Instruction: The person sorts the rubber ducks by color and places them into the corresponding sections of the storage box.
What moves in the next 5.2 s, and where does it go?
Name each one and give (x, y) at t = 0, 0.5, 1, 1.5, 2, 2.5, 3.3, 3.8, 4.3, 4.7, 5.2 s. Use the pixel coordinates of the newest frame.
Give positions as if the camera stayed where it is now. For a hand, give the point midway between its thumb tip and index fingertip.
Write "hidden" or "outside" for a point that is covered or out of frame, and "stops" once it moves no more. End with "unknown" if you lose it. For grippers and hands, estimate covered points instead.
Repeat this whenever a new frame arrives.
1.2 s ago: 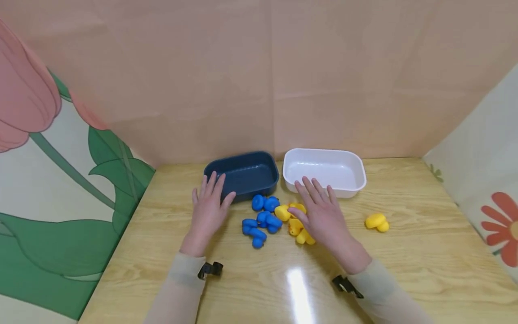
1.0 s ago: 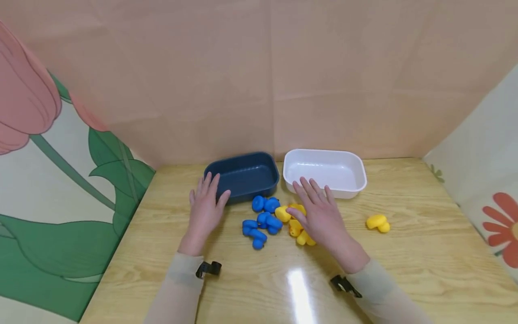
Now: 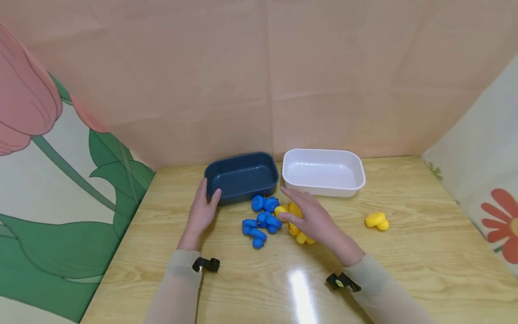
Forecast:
dark blue plastic tray: (241, 176) (245, 174) (250, 174) stops
blue rubber duck: (274, 224) (274, 224) (274, 224) (274, 224) (273, 224) (273, 221) (279, 192) (277, 175) (276, 167) stops
left hand: (221, 182) (223, 179) (228, 177) stops
right hand: (291, 201) (287, 212) (286, 219) (286, 222) (285, 223) (286, 218) (293, 191) (291, 174) (290, 165) stops

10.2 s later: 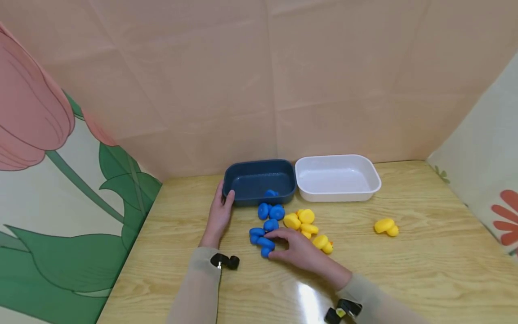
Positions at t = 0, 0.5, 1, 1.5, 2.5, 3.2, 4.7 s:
blue rubber duck: (266, 247) (266, 247) (266, 247) (266, 247) (268, 233) (281, 197) (283, 172)
right hand: (274, 246) (275, 245) (276, 244) (276, 245) (280, 231) (295, 197) (296, 172)

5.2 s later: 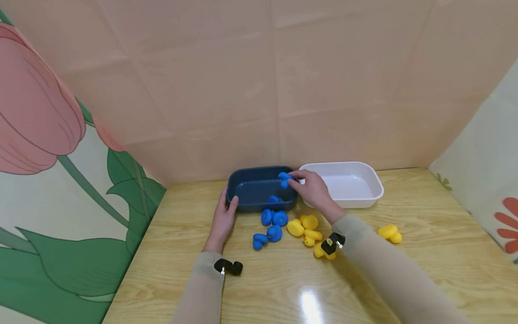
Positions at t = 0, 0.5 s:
blue rubber duck: (285, 179) (286, 194)

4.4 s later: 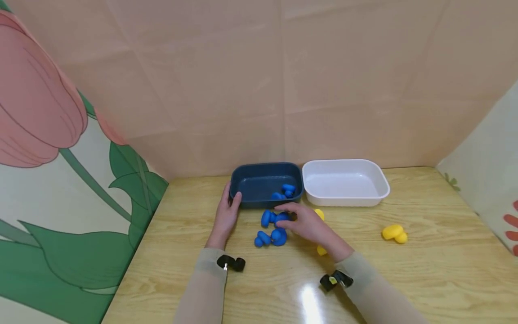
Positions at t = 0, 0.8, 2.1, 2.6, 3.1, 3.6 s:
blue rubber duck: (282, 219) (286, 222) (289, 194) (290, 184) (289, 175) (285, 176)
right hand: (286, 216) (293, 219) (302, 192) (305, 182) (303, 173) (299, 174)

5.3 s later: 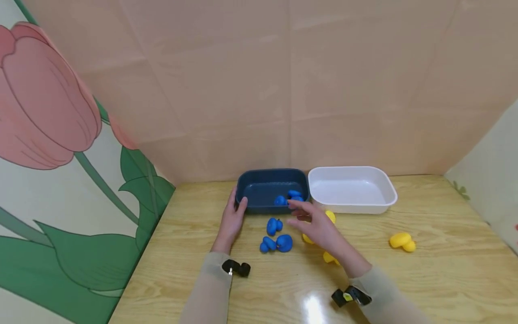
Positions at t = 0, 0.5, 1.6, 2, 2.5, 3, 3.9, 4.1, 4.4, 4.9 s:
blue rubber duck: (284, 243) (284, 243) (284, 243) (285, 243) (285, 243) (285, 239) (292, 198) (294, 190) (296, 182) (297, 178)
right hand: (297, 211) (291, 225) (293, 241) (293, 243) (293, 244) (294, 239) (302, 200) (304, 193) (307, 184) (307, 179)

